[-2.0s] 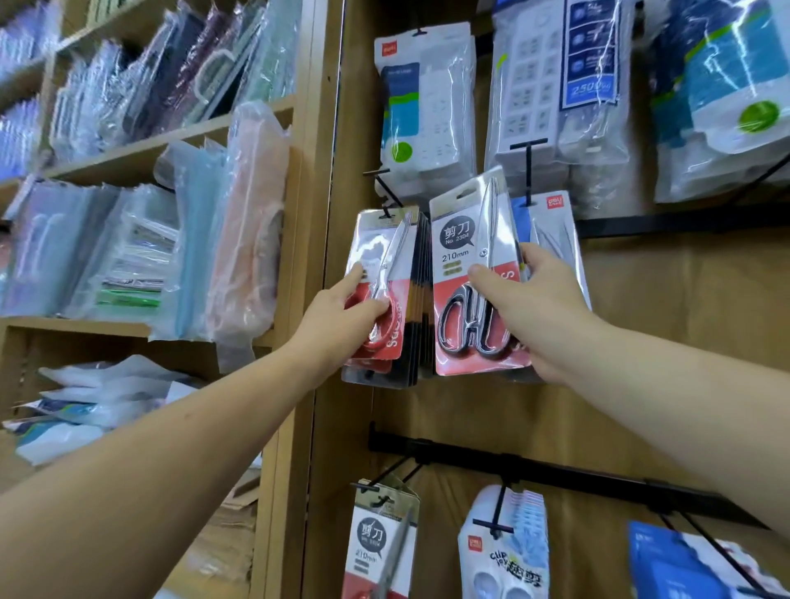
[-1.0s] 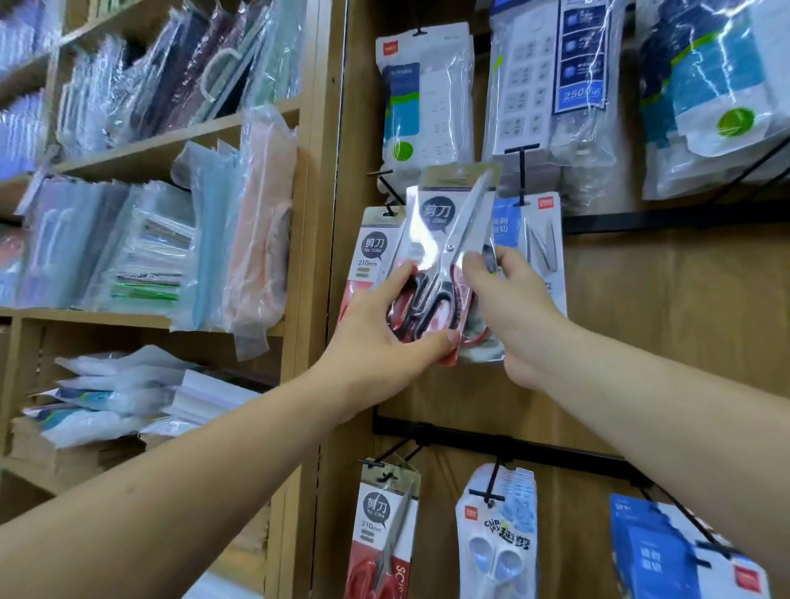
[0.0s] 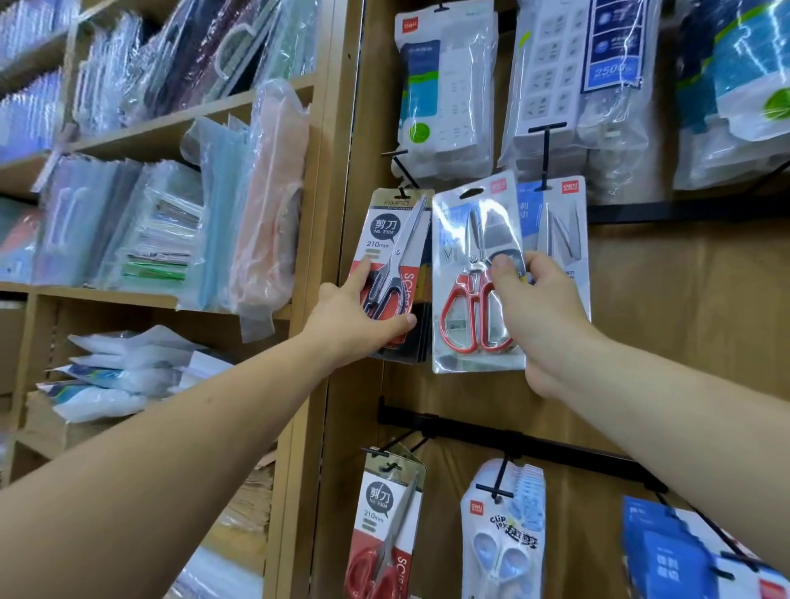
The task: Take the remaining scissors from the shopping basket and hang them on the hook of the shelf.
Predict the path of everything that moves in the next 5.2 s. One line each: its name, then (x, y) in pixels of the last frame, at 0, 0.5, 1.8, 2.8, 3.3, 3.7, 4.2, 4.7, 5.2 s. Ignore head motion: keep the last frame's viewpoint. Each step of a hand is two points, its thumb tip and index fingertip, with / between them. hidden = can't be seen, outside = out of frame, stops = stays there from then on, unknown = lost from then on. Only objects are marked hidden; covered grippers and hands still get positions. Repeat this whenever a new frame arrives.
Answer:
black-handled scissors pack: (393, 266) (362, 279) stops
red-handled scissors pack: (478, 274) (512, 283) outside outside outside outside outside outside outside
left hand: (419, 319)/(368, 258) (499, 336)/(484, 300) outside outside outside outside (673, 570)/(667, 528) outside outside
right hand: (502, 256)/(493, 259) (526, 267)/(514, 271) outside outside outside outside (754, 464)/(739, 476) (678, 593)/(673, 560) outside

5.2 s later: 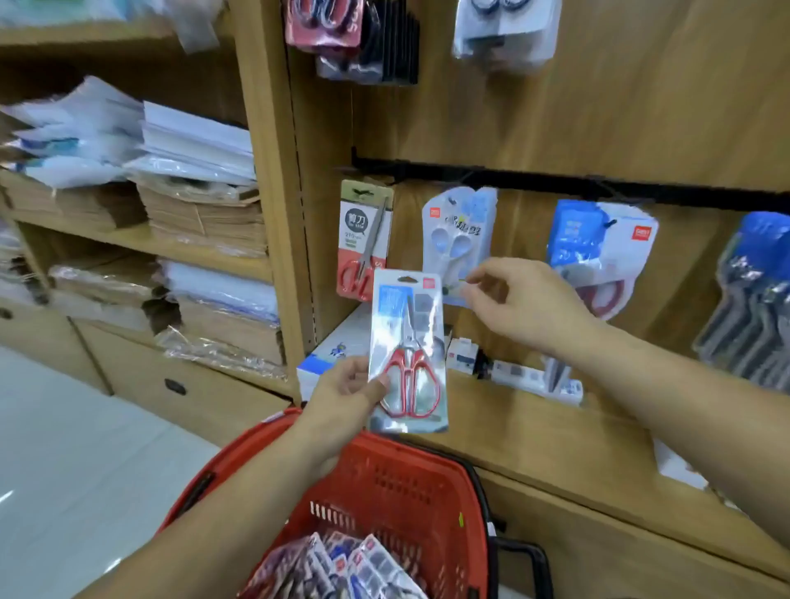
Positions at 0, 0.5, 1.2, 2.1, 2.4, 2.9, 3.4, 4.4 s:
red-handled scissors pack: (409, 352) (369, 472) (398, 453) outside outside outside outside hidden
left hand: (390, 377)/(390, 372) (345, 514)/(348, 496) (371, 464)/(380, 473) outside outside outside (519, 305)/(530, 284) (277, 580)/(282, 552)
right hand: (463, 285)/(467, 289) (386, 458)/(389, 448) (423, 418)/(421, 411) outside outside outside (554, 263)/(560, 276) (366, 598)/outside

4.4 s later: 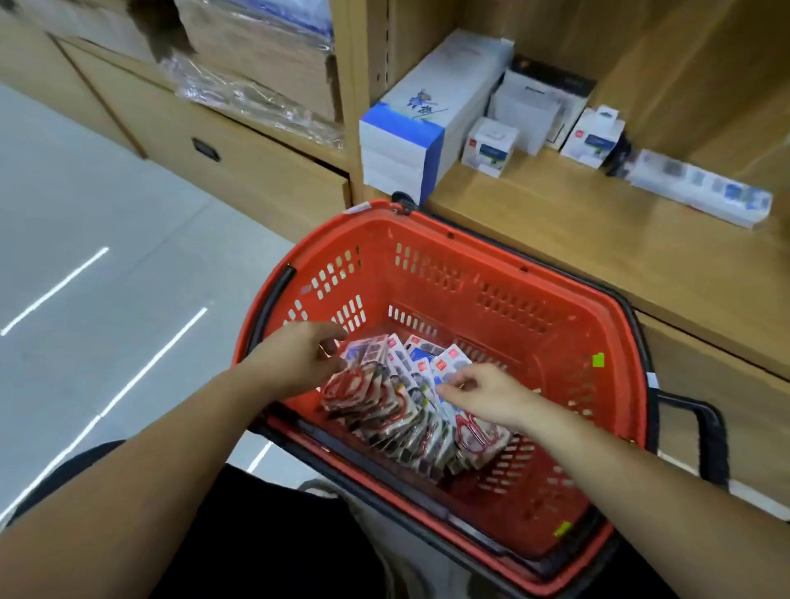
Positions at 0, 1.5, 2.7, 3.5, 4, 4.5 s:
red-handled scissors pack: hidden (389, 370) (426, 311) (417, 311) (517, 349) (777, 345)
red-handled scissors pack: hidden hidden hidden (497, 311) (588, 320) outside
red-handled scissors pack: hidden (418, 429) (460, 385) (522, 362) (635, 338) outside
left hand: (343, 364)/(347, 339) (347, 374)/(345, 356) (392, 280)/(432, 306) (422, 307)/(424, 275) (527, 342)/(500, 327) (744, 324)/(763, 286)
right hand: (435, 391)/(451, 402) (411, 392)/(412, 386) (465, 353)/(458, 324) (512, 377)/(504, 305) (557, 411)/(601, 319) outside

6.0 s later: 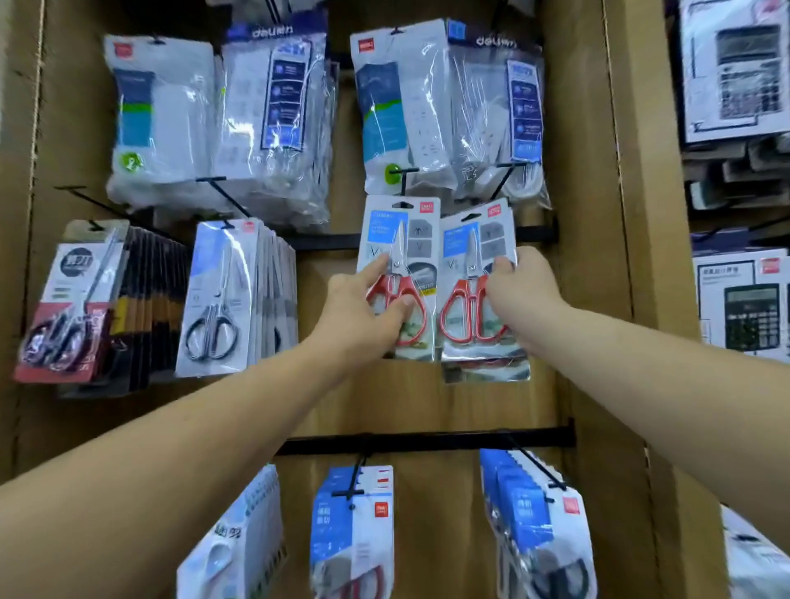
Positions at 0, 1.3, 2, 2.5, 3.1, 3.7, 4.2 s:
red-handled scissors pack: (479, 282) (408, 269) (405, 283) (378, 255) hidden hidden hidden
red-handled scissors pack: (489, 361) (465, 306) (486, 306) (423, 270) (401, 289) (392, 296) (392, 296)
left hand: (412, 298)/(384, 256) (410, 305)/(380, 253) (405, 308)/(374, 266) (440, 320)/(404, 260) (416, 334)/(384, 274) (380, 427)/(364, 387) outside
right hand: (500, 265)/(495, 266) (486, 264)/(472, 271) (500, 259)/(489, 271) (449, 234)/(436, 245) (420, 277)/(426, 283) (395, 392)/(410, 410) outside

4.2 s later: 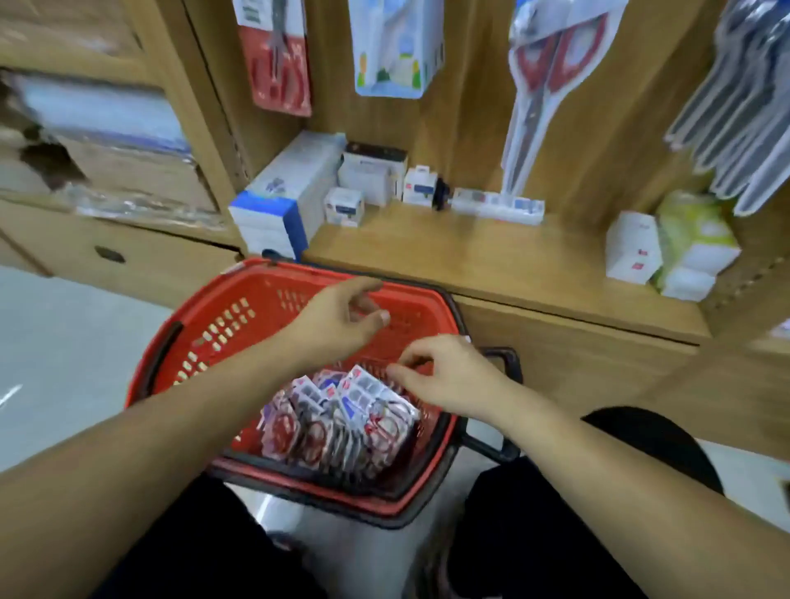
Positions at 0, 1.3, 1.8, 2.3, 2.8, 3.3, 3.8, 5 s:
red-handled scissors pack: hidden hidden hidden hidden (385, 214) (473, 99) hidden hidden
red-handled scissors pack: hidden hidden (328, 384) (348, 287) (467, 213) (627, 107) hidden hidden
red-handled scissors pack: hidden hidden (363, 436) (360, 376) (445, 319) (569, 258) outside hidden
left hand: (387, 321)/(379, 289) (276, 428)/(282, 406) (283, 406)/(274, 413) (321, 330)/(355, 331) (407, 252)/(395, 223) (439, 120)/(454, 107) unknown
right hand: (384, 366)/(407, 383) (302, 461)/(327, 434) (334, 406)/(340, 376) (345, 325)/(369, 284) (459, 249)/(461, 227) (608, 175)/(625, 126) unknown

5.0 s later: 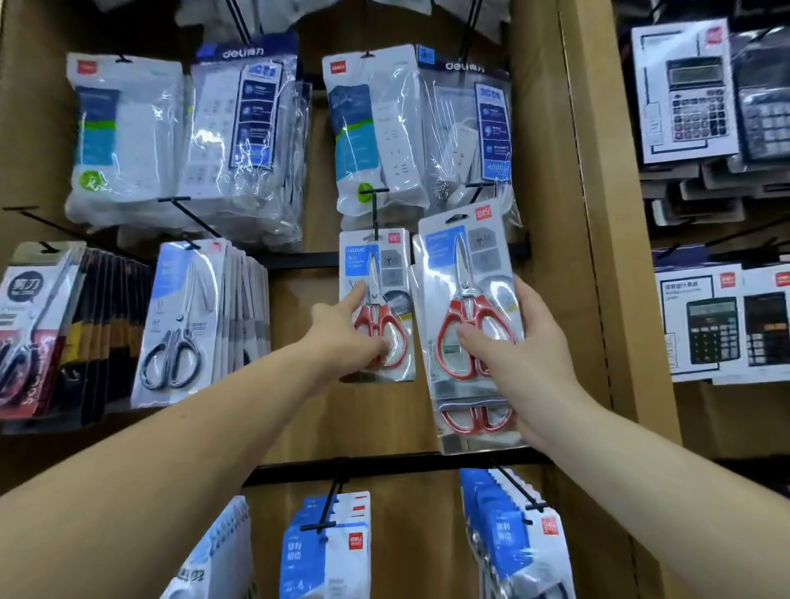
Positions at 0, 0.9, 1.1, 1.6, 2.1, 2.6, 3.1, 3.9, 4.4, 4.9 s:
red-handled scissors pack: (377, 305) (354, 287) (354, 287) (354, 287) hidden hidden hidden hidden hidden hidden
red-handled scissors pack: (470, 300) (409, 326) (404, 314) (389, 332) (367, 289) (371, 307) hidden hidden hidden hidden
red-handled scissors pack: hidden hidden hidden (444, 331) (442, 281) (435, 311) (391, 303) (372, 304) (353, 287) hidden
red-handled scissors pack: (475, 414) (430, 422) (431, 419) (431, 429) (449, 380) (461, 397) (422, 391) (459, 343) (407, 299) (380, 305)
left hand: (390, 341)/(362, 287) (395, 363)/(383, 348) (381, 355)/(395, 352) (368, 368)/(377, 366) (348, 318)/(341, 314) (367, 343)/(351, 347) (402, 351)/(378, 343) (369, 329)/(353, 287) (370, 321)/(355, 301) (367, 339)/(346, 299)
right hand: (457, 323)/(490, 273) (445, 341)/(457, 300) (431, 334)/(452, 300) (455, 335)/(443, 327) (455, 299)/(477, 250) (458, 317)/(473, 282) (425, 315)/(438, 290) (484, 328)/(495, 290) (436, 289)/(444, 251) (400, 291)/(403, 270)

